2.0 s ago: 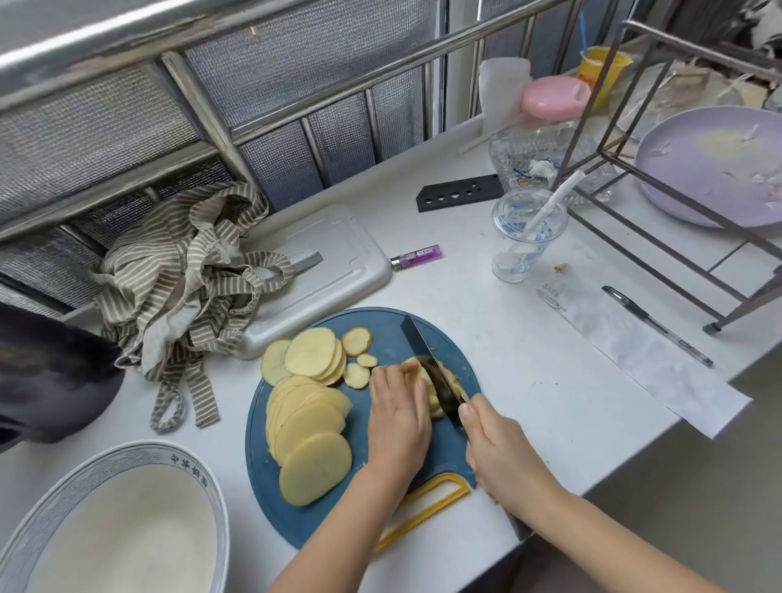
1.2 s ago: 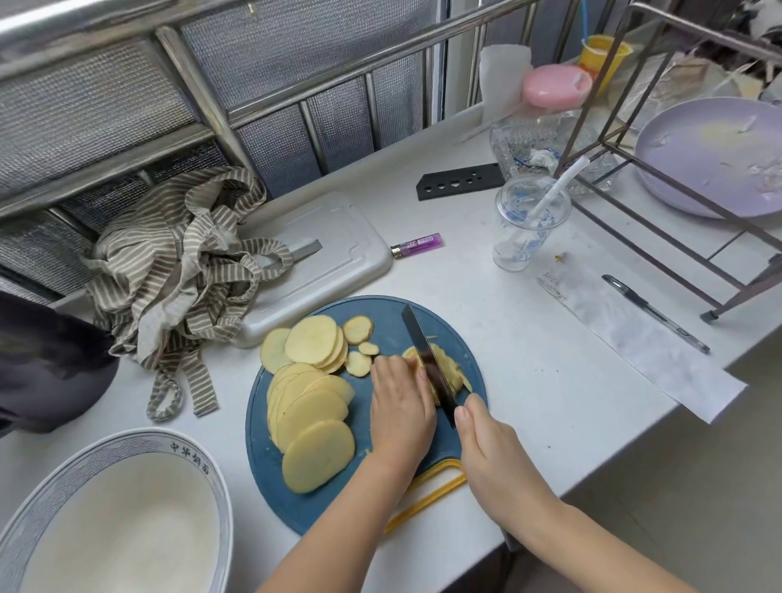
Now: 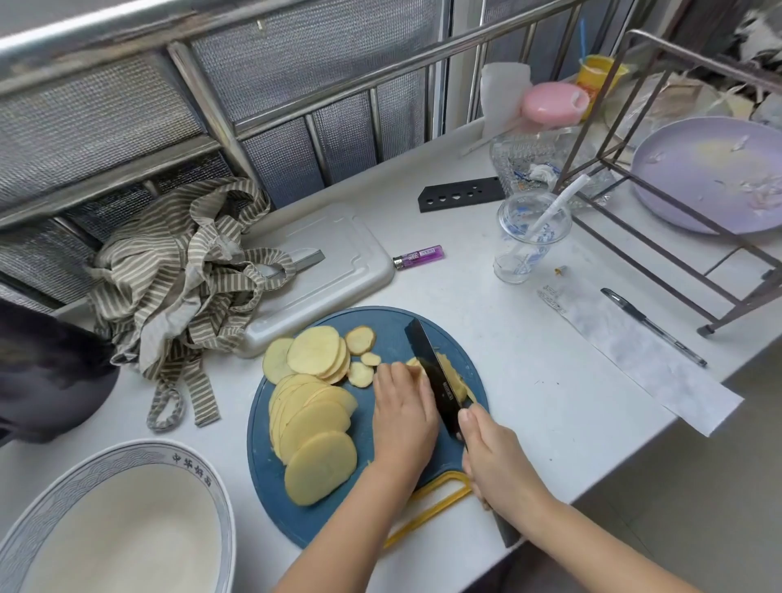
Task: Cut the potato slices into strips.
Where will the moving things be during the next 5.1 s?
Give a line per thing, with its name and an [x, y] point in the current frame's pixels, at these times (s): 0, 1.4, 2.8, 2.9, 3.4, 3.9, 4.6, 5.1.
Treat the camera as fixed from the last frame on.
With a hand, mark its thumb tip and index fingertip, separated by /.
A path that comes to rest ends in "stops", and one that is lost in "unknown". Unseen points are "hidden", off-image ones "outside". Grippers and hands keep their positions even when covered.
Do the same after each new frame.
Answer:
left hand: [424, 375]/[415, 381] [437, 407]/[419, 357] [415, 380]/[406, 386] [415, 380]/[406, 386] [416, 381]/[407, 388] [418, 378]/[400, 370] [421, 381]/[398, 387] [418, 382]/[401, 393]
right hand: [463, 409]/[464, 441] [464, 430]/[474, 457] [445, 418]/[448, 448] [444, 417]/[446, 447] [438, 413]/[438, 436] [448, 403]/[443, 430] [442, 404]/[443, 427] [452, 416]/[459, 451]

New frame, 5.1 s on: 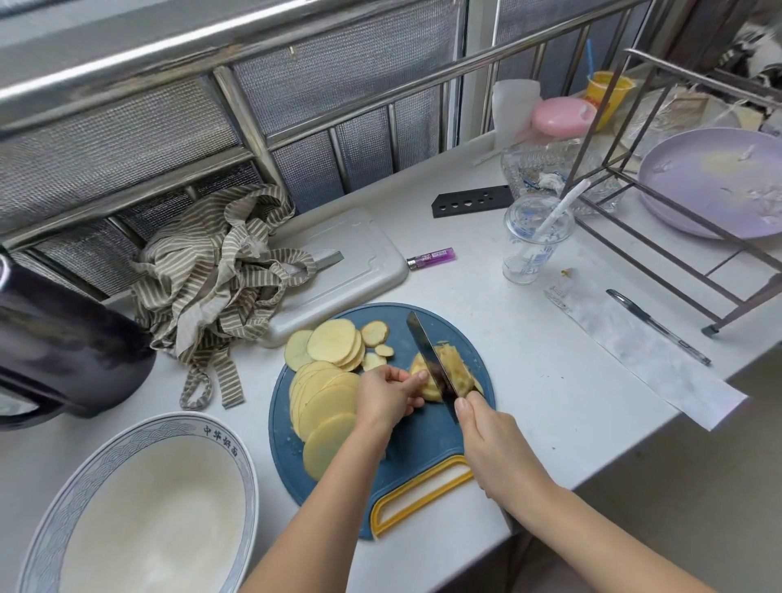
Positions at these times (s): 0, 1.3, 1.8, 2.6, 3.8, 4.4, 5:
black kitchen knife: [445, 388] [430, 380] [445, 386] [435, 384] [445, 379] [442, 375] [489, 358]
left hand: [427, 371]/[411, 380] [423, 372]/[411, 381] [422, 374]/[414, 379] [420, 377]/[413, 379] [420, 375]/[411, 378] [428, 364]/[416, 367] [432, 354]/[419, 354]
right hand: [457, 397]/[463, 429] [431, 393]/[435, 411] [455, 393]/[459, 428] [443, 391]/[442, 416] [454, 377]/[453, 416] [451, 381]/[450, 415] [500, 365]/[501, 405]

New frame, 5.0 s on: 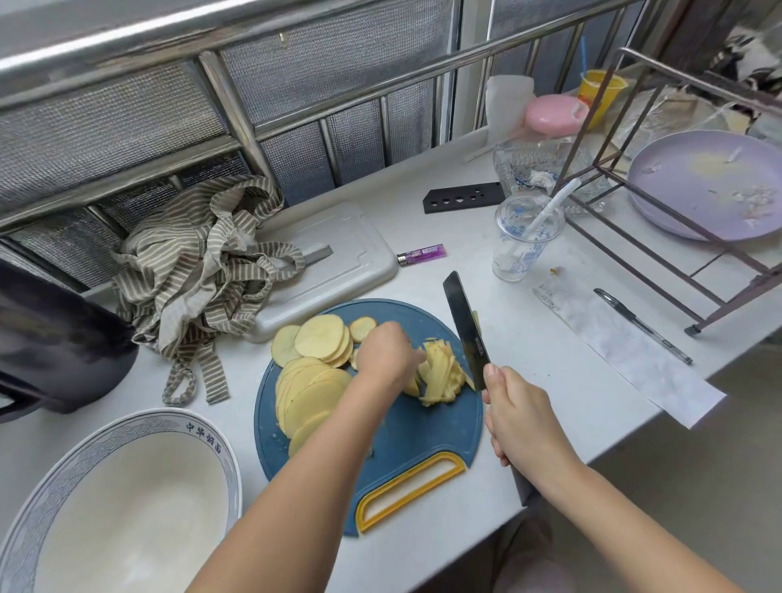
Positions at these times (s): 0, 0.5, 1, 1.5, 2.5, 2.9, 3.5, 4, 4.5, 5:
black kitchen knife: [477, 356] [501, 354] [496, 358] [512, 364] [559, 349] [563, 346] [540, 350] [493, 382] [468, 395] [459, 384]
stack of potato slices and strips: [437, 372] [443, 371] [444, 371] [445, 372] [455, 375] stops
thin potato strip: [486, 374] [486, 374] [486, 374] [486, 374] [492, 357] [494, 351] [475, 376] hidden hidden hidden
left hand: [421, 350]/[408, 351] [420, 351]/[398, 345] [419, 361]/[399, 349] [418, 358]/[420, 358] [494, 379]/[502, 363] [482, 356]/[491, 352] [466, 354]/[477, 362] [470, 349]/[474, 353] [452, 365]/[439, 373] [420, 289]/[418, 294]
right hand: [487, 364]/[488, 403] [512, 360]/[509, 398] [508, 366]/[510, 407] [524, 372]/[521, 410] [573, 357]/[572, 397] [576, 356]/[577, 397] [550, 360]/[560, 399] [477, 381]/[510, 386] [451, 396]/[480, 402] [464, 395]/[492, 424]

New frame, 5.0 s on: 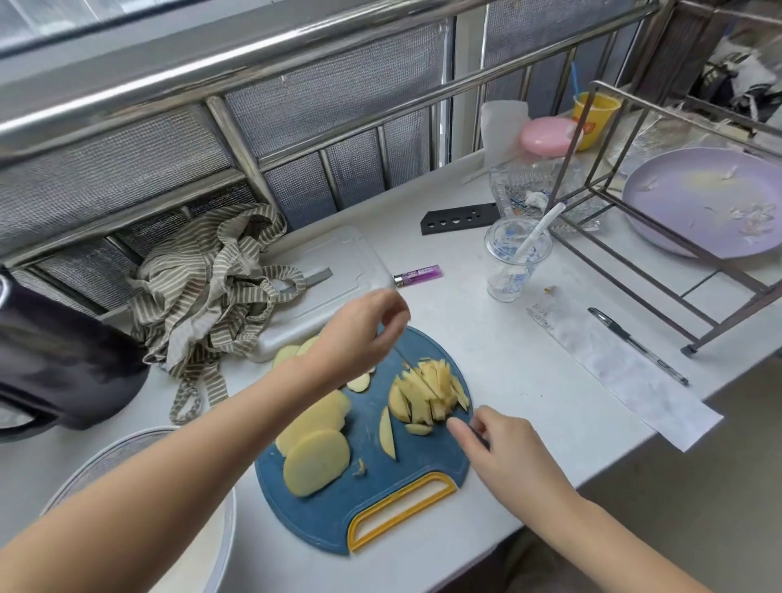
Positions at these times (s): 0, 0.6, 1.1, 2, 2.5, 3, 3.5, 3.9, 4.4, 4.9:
black kitchen knife: [445, 406] [470, 389] [472, 388] [446, 396] [454, 386] [456, 382] [428, 413] [422, 416] stops
potato slice wedge: [387, 433] [387, 433] [387, 433] [383, 429] [394, 398] hidden hidden hidden hidden hidden
left hand: [406, 313]/[405, 318] [414, 434]/[402, 430] [401, 378]/[405, 399] [389, 424]/[374, 429] [406, 387]/[380, 393] [409, 383]/[389, 384] [398, 393]/[387, 390] [397, 387]/[386, 386] [403, 390]/[390, 390] [403, 390]/[389, 387]
right hand: [449, 417]/[476, 446] [481, 412]/[510, 451] [481, 408]/[506, 446] [461, 421]/[475, 456] [470, 411]/[485, 447] [469, 403]/[484, 439] [437, 429]/[456, 463] [429, 434]/[444, 466] [424, 444]/[435, 478] [431, 435]/[437, 473]

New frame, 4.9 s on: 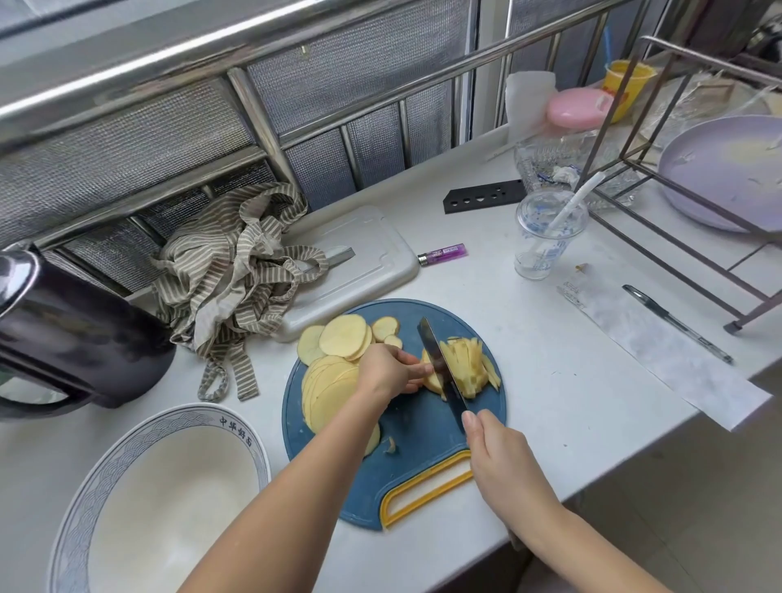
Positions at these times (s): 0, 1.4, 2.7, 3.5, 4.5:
black kitchen knife: [452, 393] [438, 378] [441, 374] [440, 373] [440, 380]
right hand: [466, 411]/[472, 449] [445, 389]/[441, 425] [455, 379]/[451, 421] [452, 379]/[447, 421] [450, 391]/[448, 429]

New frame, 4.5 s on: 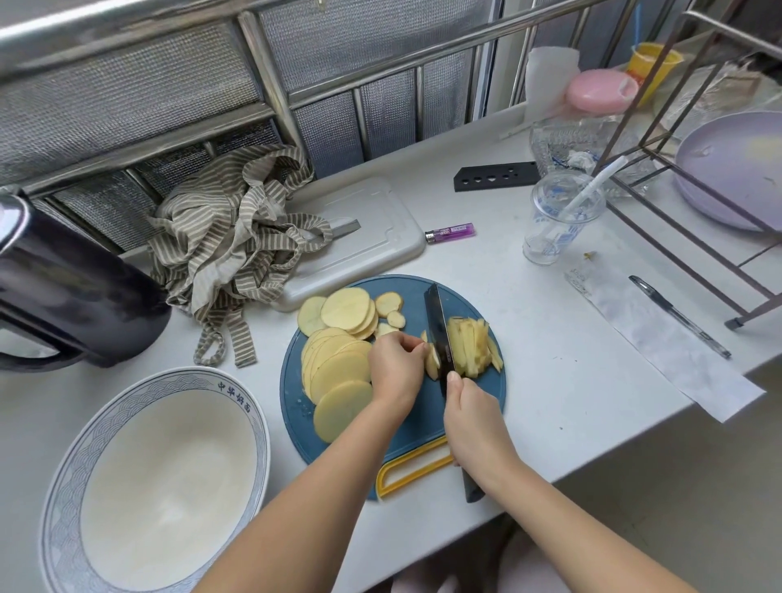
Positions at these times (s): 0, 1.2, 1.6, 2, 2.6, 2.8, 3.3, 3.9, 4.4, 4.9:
black kitchen knife: [444, 358] [452, 369] [435, 399] [431, 400] [468, 331] [475, 333] [475, 347] [492, 405] [494, 411] [485, 407]
small oblong potato piece: hidden hidden [436, 375] [436, 375] [436, 375] [436, 375] [435, 381] [444, 392] stops
left hand: [424, 342]/[427, 347] [442, 358]/[434, 370] [426, 402]/[426, 413] [424, 410]/[424, 421] [445, 415]/[417, 393] [427, 377]/[413, 384] [443, 372]/[425, 393] [443, 398]/[451, 413] stops
right hand: [453, 370]/[449, 406] [464, 385]/[465, 425] [448, 423]/[456, 457] [444, 420]/[447, 451] [482, 334]/[477, 373] [490, 341]/[485, 379] [492, 361]/[494, 403] [516, 412]/[548, 443] [517, 415]/[543, 444] [499, 403]/[522, 431]

